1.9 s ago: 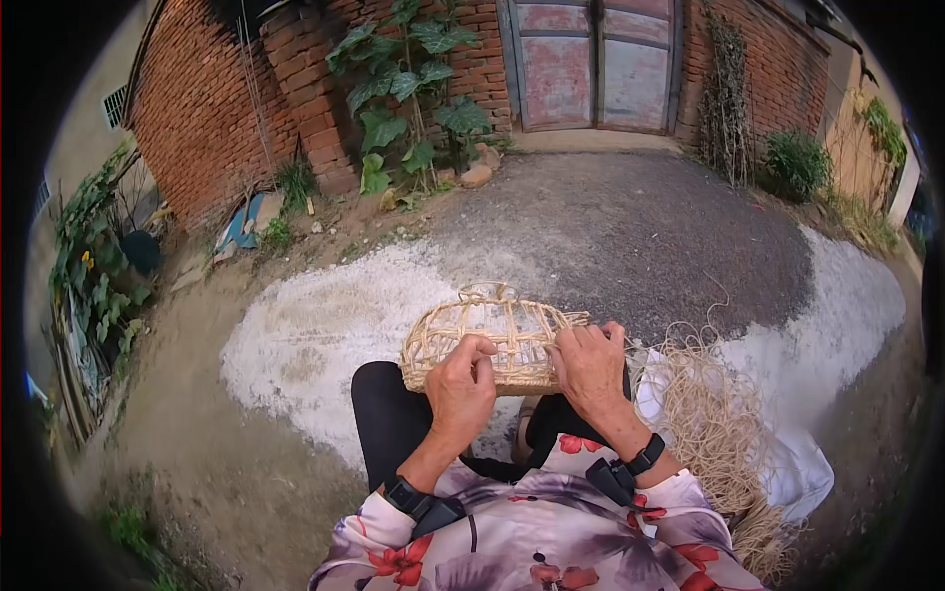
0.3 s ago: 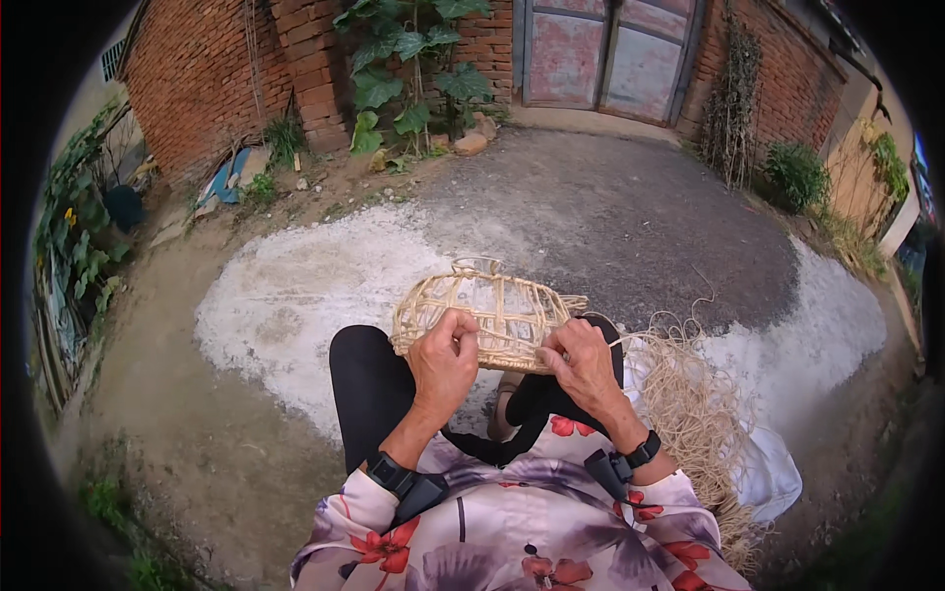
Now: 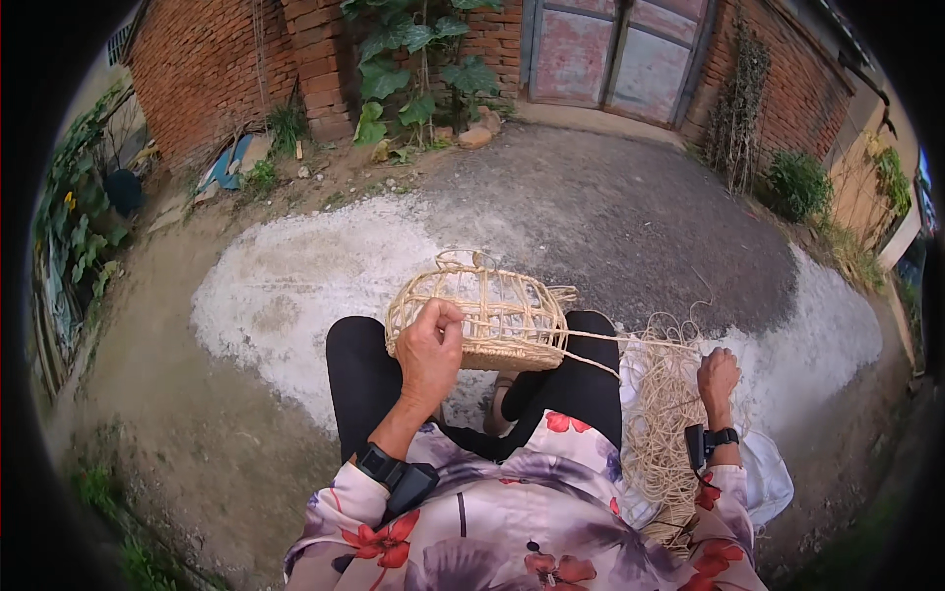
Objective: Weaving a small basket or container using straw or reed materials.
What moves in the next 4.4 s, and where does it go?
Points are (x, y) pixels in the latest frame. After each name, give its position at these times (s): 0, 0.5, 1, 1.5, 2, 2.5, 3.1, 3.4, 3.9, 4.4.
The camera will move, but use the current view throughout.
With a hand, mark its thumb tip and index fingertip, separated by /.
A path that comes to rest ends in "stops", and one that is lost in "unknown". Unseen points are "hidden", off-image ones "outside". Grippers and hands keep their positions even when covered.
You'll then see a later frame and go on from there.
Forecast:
woven straw basket: (477, 319) (483, 324) (483, 346) (479, 348) (482, 346) (481, 346) (488, 347) (478, 346) (489, 357) (482, 339)
straw weaving strand: (628, 340) (561, 350) (592, 367) (579, 342) (580, 294) (553, 275) (580, 328) (557, 312) (531, 310) (554, 333)
left hand: (452, 320)/(454, 319) (450, 329)/(449, 327) (449, 365)/(445, 350) (486, 351)/(485, 335) (498, 340)/(496, 342) (494, 345)/(494, 342) (511, 336)/(520, 328) (514, 333)/(515, 325) (499, 323)/(495, 327) (466, 331)/(465, 333)
right hand: (706, 359)/(712, 355) (550, 344)/(558, 342) (589, 369)/(571, 366) (579, 334)/(558, 342) (560, 295)/(549, 301) (510, 328)/(508, 326) (567, 332)/(572, 336) (535, 323)/(540, 325) (528, 330)/(534, 320) (574, 338)/(578, 331)

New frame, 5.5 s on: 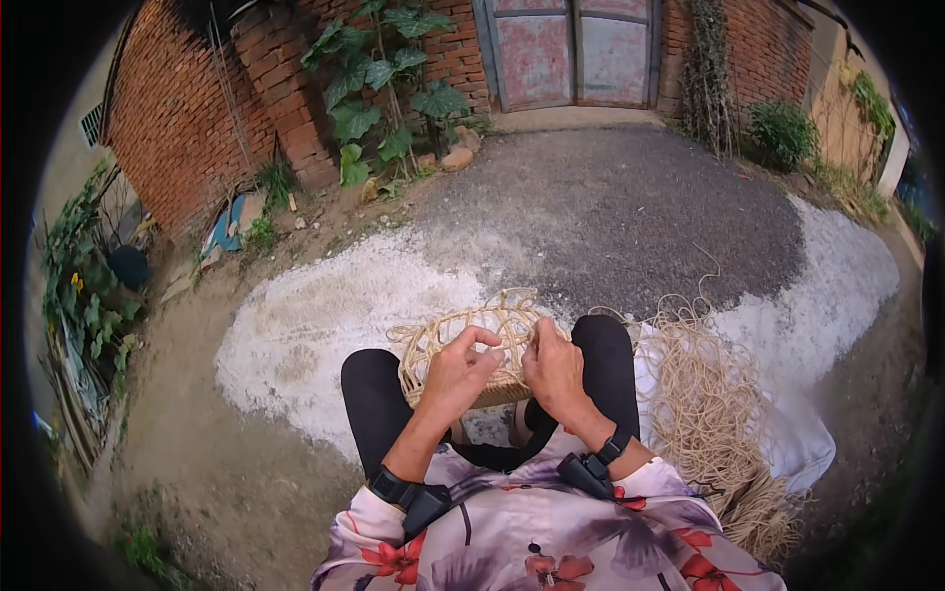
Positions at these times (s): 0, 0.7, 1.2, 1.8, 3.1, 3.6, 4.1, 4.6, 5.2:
straw weaving strand: (532, 340) (524, 340) (591, 332) (546, 379) (568, 339) (618, 350) (587, 350) (597, 371) (595, 364)
left hand: (497, 355)/(494, 347) (477, 371)/(480, 358) (529, 372)/(535, 353) (508, 360)/(510, 346) (460, 356)/(466, 345) (461, 351)/(468, 344) (458, 355)/(467, 347) (467, 362)/(469, 353) (465, 349)/(467, 335)
right hand: (530, 348)/(537, 341) (541, 359)/(541, 349) (591, 333)/(596, 335) (538, 355)/(545, 357) (586, 344)/(593, 345) (545, 360)/(554, 355) (594, 351)/(600, 334) (620, 392)/(617, 397) (589, 362)/(575, 362)

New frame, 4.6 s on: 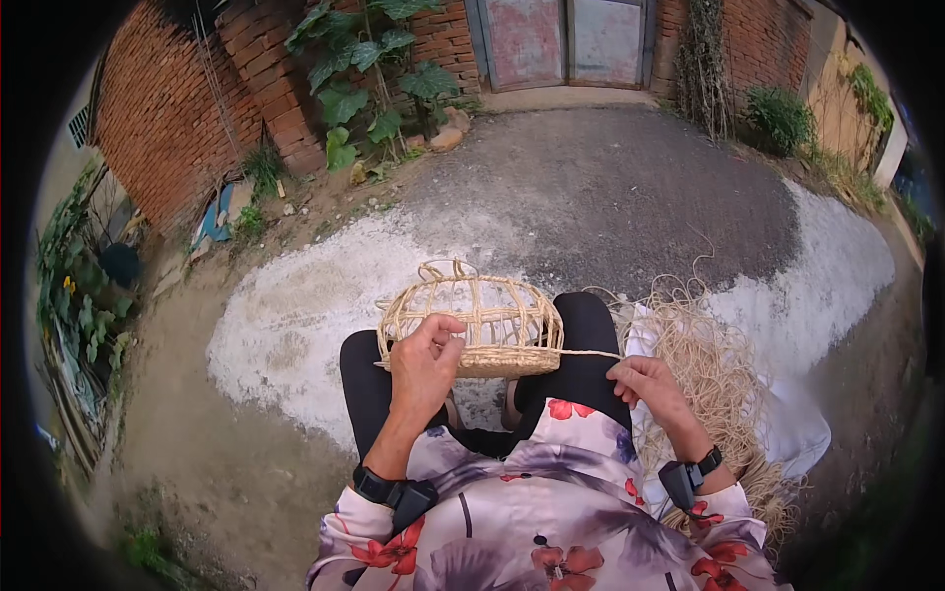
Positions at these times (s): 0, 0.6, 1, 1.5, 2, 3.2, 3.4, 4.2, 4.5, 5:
straw weaving strand: (591, 353) (589, 346) (592, 328) (580, 292) (541, 275) (546, 328) (527, 338) (598, 327) (600, 313) (588, 316)
left hand: (456, 345)/(458, 336) (453, 332)/(456, 317) (503, 331)/(515, 318) (490, 329)/(500, 315) (451, 338)/(451, 328) (489, 342)/(501, 330) (485, 341)/(493, 331) (452, 349)/(454, 335) (489, 349)/(498, 338) (497, 348)/(505, 338)
right hand: (615, 374)/(612, 380) (583, 344)/(568, 343) (576, 329)/(572, 330) (529, 316)/(538, 310) (496, 328)/(502, 306) (543, 335)/(548, 335) (528, 332)/(534, 322) (673, 323)/(660, 341) (678, 317)/(657, 331) (549, 341)/(544, 346)

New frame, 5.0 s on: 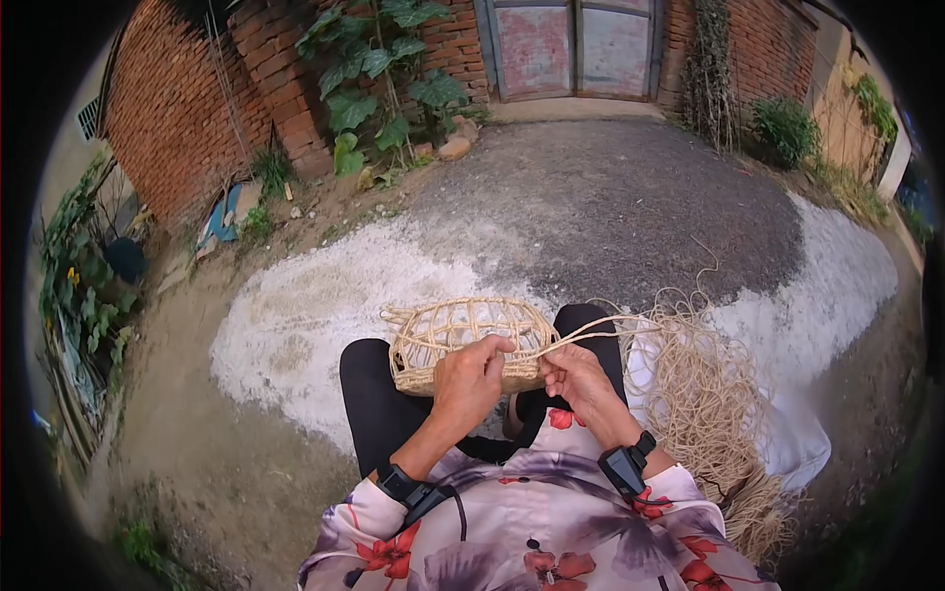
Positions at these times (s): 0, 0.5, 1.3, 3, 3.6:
straw weaving strand: (588, 328) (587, 325) (520, 281) (438, 363) (455, 375)
left hand: (497, 358)/(505, 349) (500, 362)/(506, 353) (467, 357)/(466, 346) (448, 366)/(444, 362) (461, 367)/(460, 370)
right hand: (549, 352)/(544, 357) (552, 343)/(550, 347) (518, 350)/(528, 328) (538, 347)/(543, 340) (530, 353)/(534, 351)

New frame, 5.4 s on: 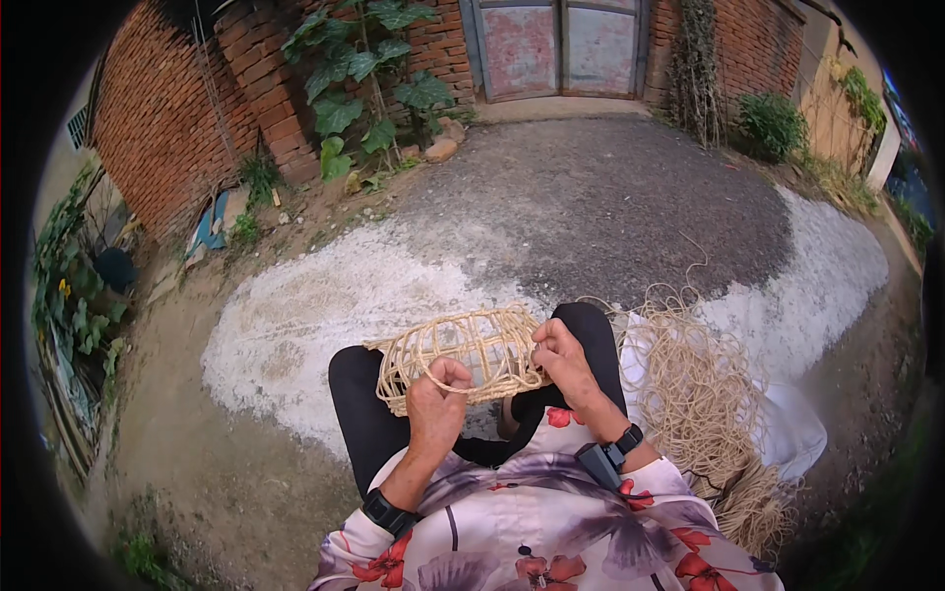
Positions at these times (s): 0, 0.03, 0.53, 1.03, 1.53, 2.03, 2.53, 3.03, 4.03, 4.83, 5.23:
straw weaving strand: (461, 389) (461, 389) (430, 375) (526, 334) (545, 320) (572, 397) (591, 334) (592, 319) (557, 328) (563, 325) (567, 322)
left hand: (465, 375)/(463, 380) (465, 374)/(463, 379) (434, 363)/(430, 362) (424, 360)/(423, 361) (427, 358)/(425, 358) (430, 357)/(430, 360) (417, 360)/(418, 360) (402, 373)/(398, 373) (470, 380)/(456, 355) (471, 389)/(461, 351) (468, 392)/(461, 361)
right hand: (533, 358)/(536, 339) (533, 358)/(537, 339) (511, 344)/(519, 331) (550, 340)/(557, 333) (551, 329)/(565, 312) (558, 332)/(568, 312) (659, 328)/(666, 324) (627, 316)/(638, 323) (553, 343)/(532, 344) (533, 334)/(510, 351) (531, 336)/(509, 355)

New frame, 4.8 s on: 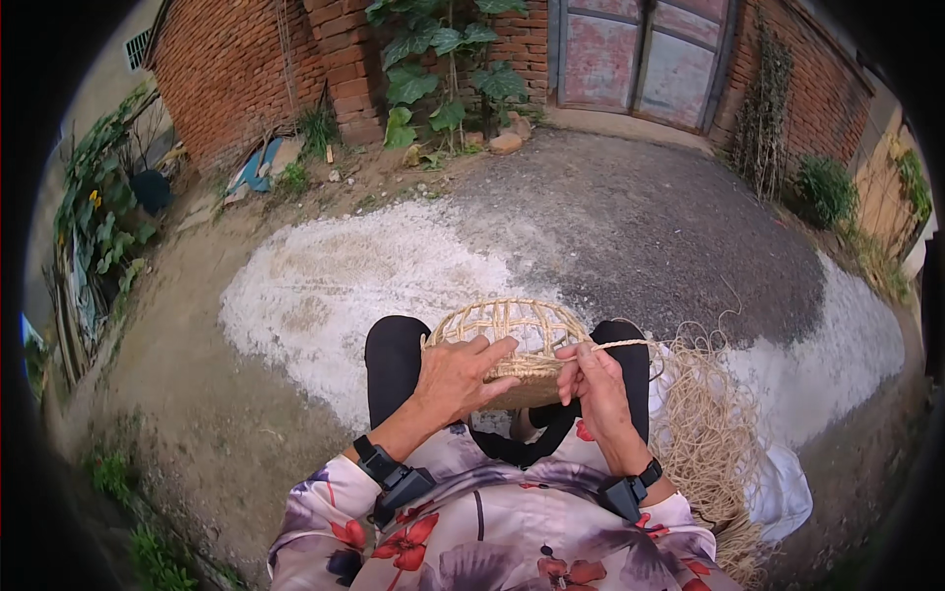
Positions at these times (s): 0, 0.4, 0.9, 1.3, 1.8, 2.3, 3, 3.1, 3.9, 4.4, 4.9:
straw weaving strand: (617, 343) (621, 341) (622, 345) (611, 327) (596, 364) (600, 310) (590, 350) (588, 350) (587, 327) (570, 331) (559, 327)
left hand: (513, 385)/(513, 346) (509, 387)/(510, 355) (530, 361)/(528, 355) (524, 352)/(528, 341) (473, 358)/(476, 340) (515, 368)/(523, 363) (520, 315)/(512, 295) (517, 313)/(516, 297) (545, 359)/(541, 358) (549, 354)/(551, 348) (538, 346)/(542, 339)
right hand: (587, 345)/(560, 356) (585, 346)/(558, 360) (601, 345)/(586, 349) (543, 335)/(540, 332) (531, 353)/(536, 335) (571, 351)/(576, 348) (594, 354)/(591, 358) (591, 352)/(590, 357) (591, 330)/(591, 331) (553, 346)/(563, 348) (557, 330)/(572, 326)

